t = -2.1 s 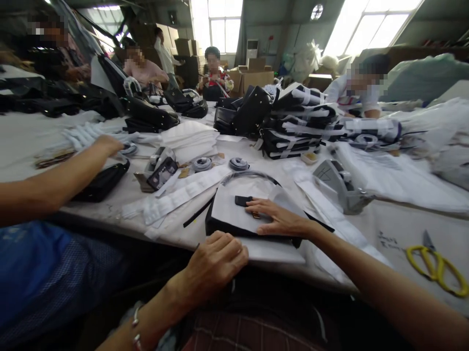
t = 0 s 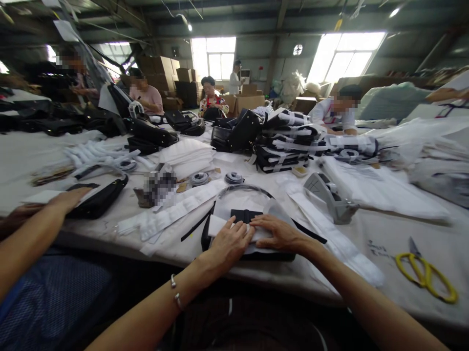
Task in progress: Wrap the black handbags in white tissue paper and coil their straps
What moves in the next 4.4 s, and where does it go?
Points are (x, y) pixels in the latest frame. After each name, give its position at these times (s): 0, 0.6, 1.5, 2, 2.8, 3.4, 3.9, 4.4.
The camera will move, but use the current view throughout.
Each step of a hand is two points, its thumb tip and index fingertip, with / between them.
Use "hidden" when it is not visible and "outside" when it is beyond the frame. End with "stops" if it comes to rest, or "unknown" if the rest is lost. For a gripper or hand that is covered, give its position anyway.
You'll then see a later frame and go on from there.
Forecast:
white tissue paper sheet: (238, 226) (238, 226) (241, 225) (243, 223) (242, 229) (250, 230) (248, 228) (246, 227)
white rectangular foam pad: (240, 231) (246, 227) (241, 233) (242, 228) (245, 236) (251, 233) (250, 234) (241, 233)
left hand: (246, 239)/(253, 230) (241, 236)/(246, 227) (246, 255)/(245, 242) (228, 239)/(229, 240) (232, 246)/(231, 242) (245, 238)/(251, 224) (255, 245)/(255, 227) (252, 258)/(251, 235)
right hand: (255, 245)/(249, 226) (263, 240)/(257, 227) (255, 255)/(250, 233) (255, 259)/(247, 226) (248, 261)/(243, 236) (278, 212)/(281, 205) (276, 208)/(277, 207) (258, 259)/(247, 231)

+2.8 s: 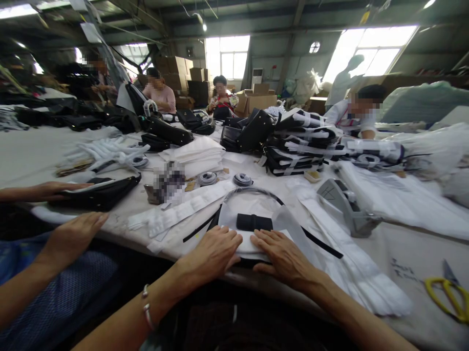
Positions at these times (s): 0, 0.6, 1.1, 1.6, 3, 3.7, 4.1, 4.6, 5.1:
left hand: (239, 250)/(238, 246) (253, 243)/(260, 228) (263, 251)/(263, 232) (259, 265)/(260, 241) (251, 249)/(250, 231) (252, 259)/(258, 243) (252, 260)/(258, 245) (250, 253)/(259, 243) (254, 258)/(260, 246)
right hand: (255, 268)/(251, 241) (289, 218)/(293, 211) (287, 214)/(289, 213) (266, 267)/(256, 236) (266, 268)/(254, 242) (265, 264)/(255, 242) (273, 265)/(256, 244) (268, 266)/(256, 242) (265, 257)/(253, 241)

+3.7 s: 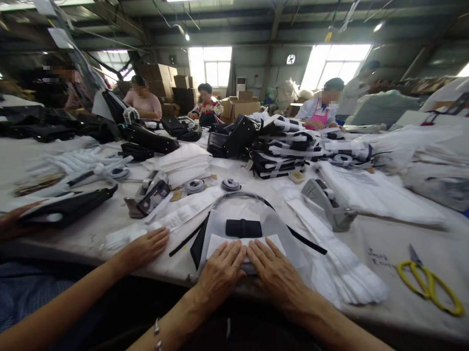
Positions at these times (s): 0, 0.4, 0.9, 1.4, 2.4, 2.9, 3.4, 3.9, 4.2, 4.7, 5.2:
white rectangular foam pad: (245, 249) (246, 248) (246, 247) (246, 248) (249, 250) (247, 247) (246, 248) (240, 243) stops
white foam roll: hidden hidden hidden hidden hidden hidden hidden (225, 279) (242, 268) (240, 270) (235, 270)
right hand: (256, 270)/(245, 249) (264, 270)/(246, 250) (260, 272)/(246, 249) (256, 263)/(243, 248) (261, 268)/(247, 250) (261, 269)/(244, 248) (254, 266)/(245, 247) (248, 262)/(252, 253) (250, 272)/(252, 253) (255, 261)/(251, 253) (258, 256)/(256, 256)

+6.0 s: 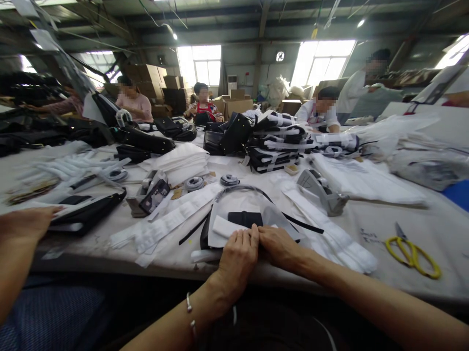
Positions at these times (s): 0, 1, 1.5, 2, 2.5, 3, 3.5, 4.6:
white tissue paper sheet: (247, 228) (249, 230) (248, 232) (251, 231) (250, 231) (252, 230) (249, 232) (237, 227)
white rectangular foam pad: (243, 232) (245, 235) (245, 235) (248, 233) (248, 233) (248, 232) (247, 236) (232, 229)
white foam roll: (227, 254) (228, 256) (224, 255) (230, 255) (230, 255) (231, 255) hidden (216, 248)
left hand: (248, 244)/(255, 228) (256, 255)/(260, 239) (253, 252)/(263, 240) (251, 247)/(262, 242) (251, 248)/(263, 239) (253, 248)/(263, 240) (257, 255)/(264, 241) (245, 243)/(252, 233)
right hand: (258, 247)/(251, 242) (273, 250)/(259, 239) (274, 247)/(260, 238) (305, 247)/(305, 245) (289, 253)/(299, 252) (293, 246)/(300, 248) (286, 256)/(272, 244) (260, 240)/(256, 244)

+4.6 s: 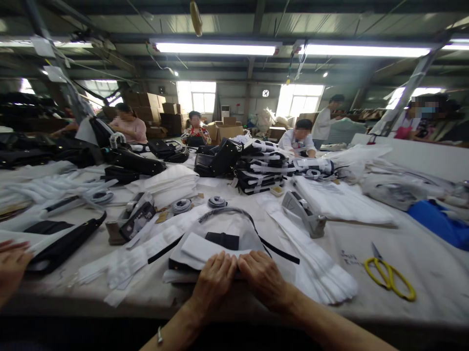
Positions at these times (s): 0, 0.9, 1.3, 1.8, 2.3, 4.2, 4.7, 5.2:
black handbag: (220, 255) (222, 254) (222, 250) (212, 222) (213, 223) (215, 241) (215, 246) (212, 251)
white tissue paper sheet: (221, 252) (223, 254) (223, 248) (210, 214) (211, 214) (215, 235) (215, 244) (213, 249)
white rectangular foam pad: (216, 253) (220, 256) (219, 252) (207, 216) (208, 216) (204, 235) (213, 245) (210, 251)
white foam roll: (198, 276) hidden hidden (224, 222) (226, 222) (231, 251) hidden hidden
left hand: (228, 269)/(236, 258) (230, 276)/(239, 265) (229, 271)/(238, 262) (208, 230)/(211, 216) (210, 232)/(215, 216) (207, 254)/(223, 238) (225, 268)/(234, 256) (220, 272)/(230, 261)
right hand: (243, 265)/(239, 269) (246, 239)/(245, 241) (242, 227)/(240, 221) (270, 217)/(270, 219) unknown

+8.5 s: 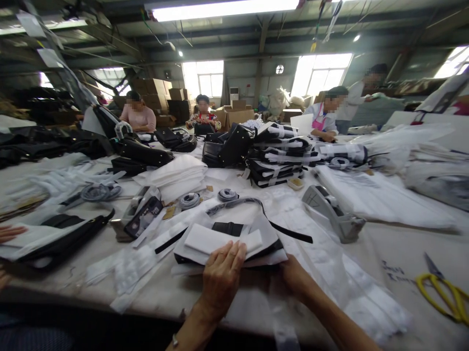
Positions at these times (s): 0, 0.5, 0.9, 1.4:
white rectangular foam pad: (223, 241) (235, 246) stops
long white tissue strip: (280, 297) (285, 307) (263, 259) (250, 255)
left hand: (235, 260)/(247, 246) (246, 266)/(255, 247) (252, 272)/(262, 256) (245, 267)/(254, 252)
right hand: (268, 262)/(265, 271) (273, 303)/(277, 318) (274, 276)/(270, 275) (263, 248)/(252, 251)

